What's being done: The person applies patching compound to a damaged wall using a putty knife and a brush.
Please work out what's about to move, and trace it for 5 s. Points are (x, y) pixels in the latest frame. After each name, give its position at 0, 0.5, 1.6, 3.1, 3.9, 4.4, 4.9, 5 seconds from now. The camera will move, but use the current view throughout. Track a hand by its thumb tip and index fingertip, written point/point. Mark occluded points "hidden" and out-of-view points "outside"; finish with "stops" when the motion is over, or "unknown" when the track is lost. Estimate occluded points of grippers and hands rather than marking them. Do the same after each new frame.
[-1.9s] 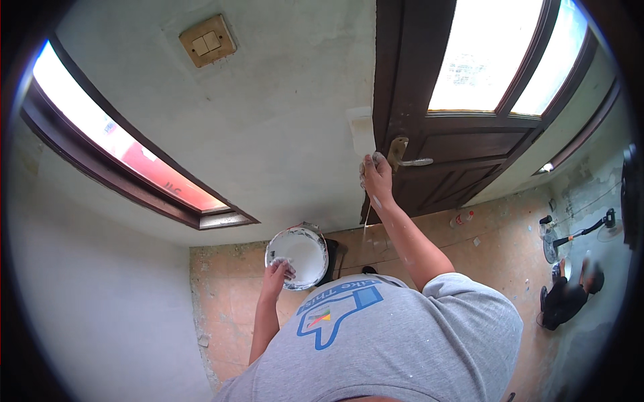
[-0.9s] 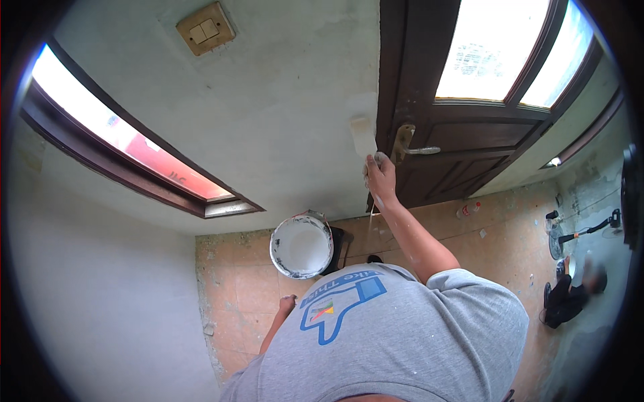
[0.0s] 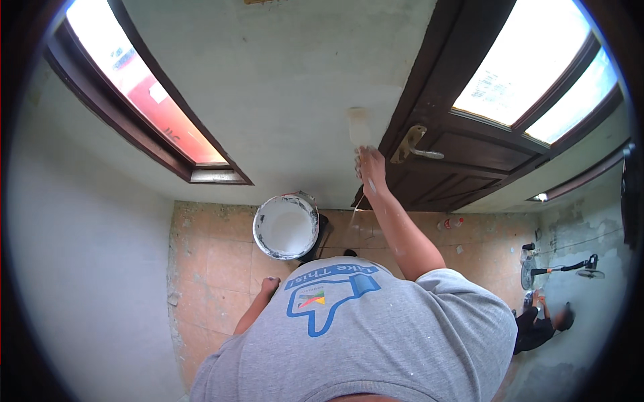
paint-covered flat brush: (360, 136) (351, 137) (342, 133) (336, 197) (319, 198) (299, 225) (301, 239) (301, 238)
left hand: (281, 277)/(279, 282) (284, 282)/(283, 287) (281, 277)/(280, 282) (345, 206)/(350, 209) (337, 215)/(337, 216) (260, 235)/(262, 238) (226, 261)/(227, 265) (230, 257)/(230, 262)
right hand: (363, 146)/(357, 153) (354, 150)/(348, 155) (341, 147)/(338, 149) (373, 162)/(367, 158) (323, 211)/(328, 216) (304, 232)/(307, 232) stops

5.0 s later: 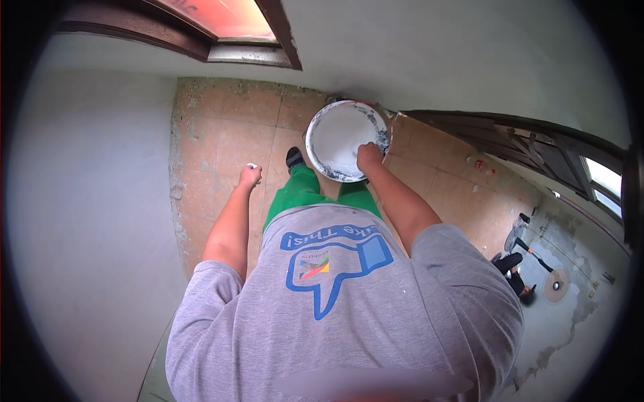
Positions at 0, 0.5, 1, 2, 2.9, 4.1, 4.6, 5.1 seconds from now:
paint-covered flat brush: (355, 154) (362, 145) (362, 156) (407, 124) (477, 94) (499, 79) (501, 84) (511, 78)
left hand: (261, 166)/(260, 171) (301, 157)/(302, 157) (291, 154)/(290, 155) (290, 120)/(298, 122) (274, 164)/(270, 168) unknown
right hand: (365, 153)/(365, 152) (365, 149)/(364, 147) (369, 156)/(368, 154) (413, 153)/(404, 153) (466, 113)/(459, 113) (485, 104)/(477, 107) (489, 113)/(485, 104) (495, 109)/(511, 101)

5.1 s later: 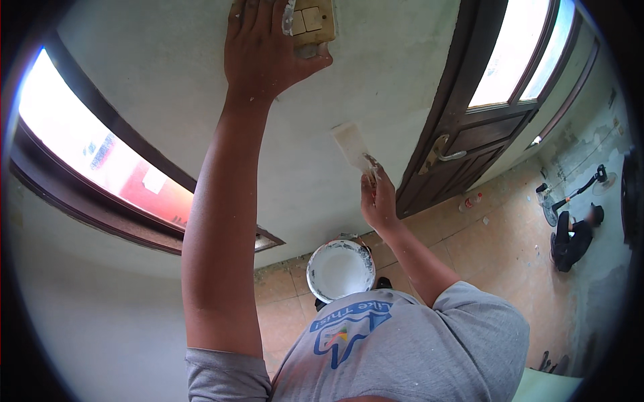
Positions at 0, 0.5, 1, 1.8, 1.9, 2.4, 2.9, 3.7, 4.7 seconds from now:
paint-covered flat brush: (357, 153) (366, 150) (374, 152) (382, 151) (380, 156) (382, 155) (395, 154) (397, 151) (427, 138)
left hand: (319, 41)/outside (317, 41)/outside (329, 33)/outside (331, 13)/outside (334, 16)/outside (333, 23)/outside (338, 32)/outside (336, 20)/outside (341, 29)/outside
right hand: (366, 178)/(370, 164) (369, 181)/(371, 170) (382, 181)/(382, 170) (390, 177)/(389, 165) (390, 180)/(389, 170) (395, 183)/(394, 172) (402, 181)/(402, 171) (408, 178)/(409, 166) (434, 160)/(435, 151)

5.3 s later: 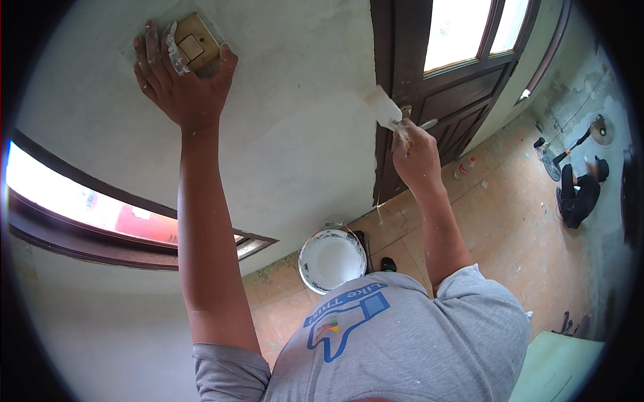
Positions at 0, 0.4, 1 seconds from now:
paint-covered flat brush: (389, 115) (380, 123) (355, 132)
right hand: (400, 135)/(399, 124) (394, 145)/(393, 132) (367, 154)/(363, 140)

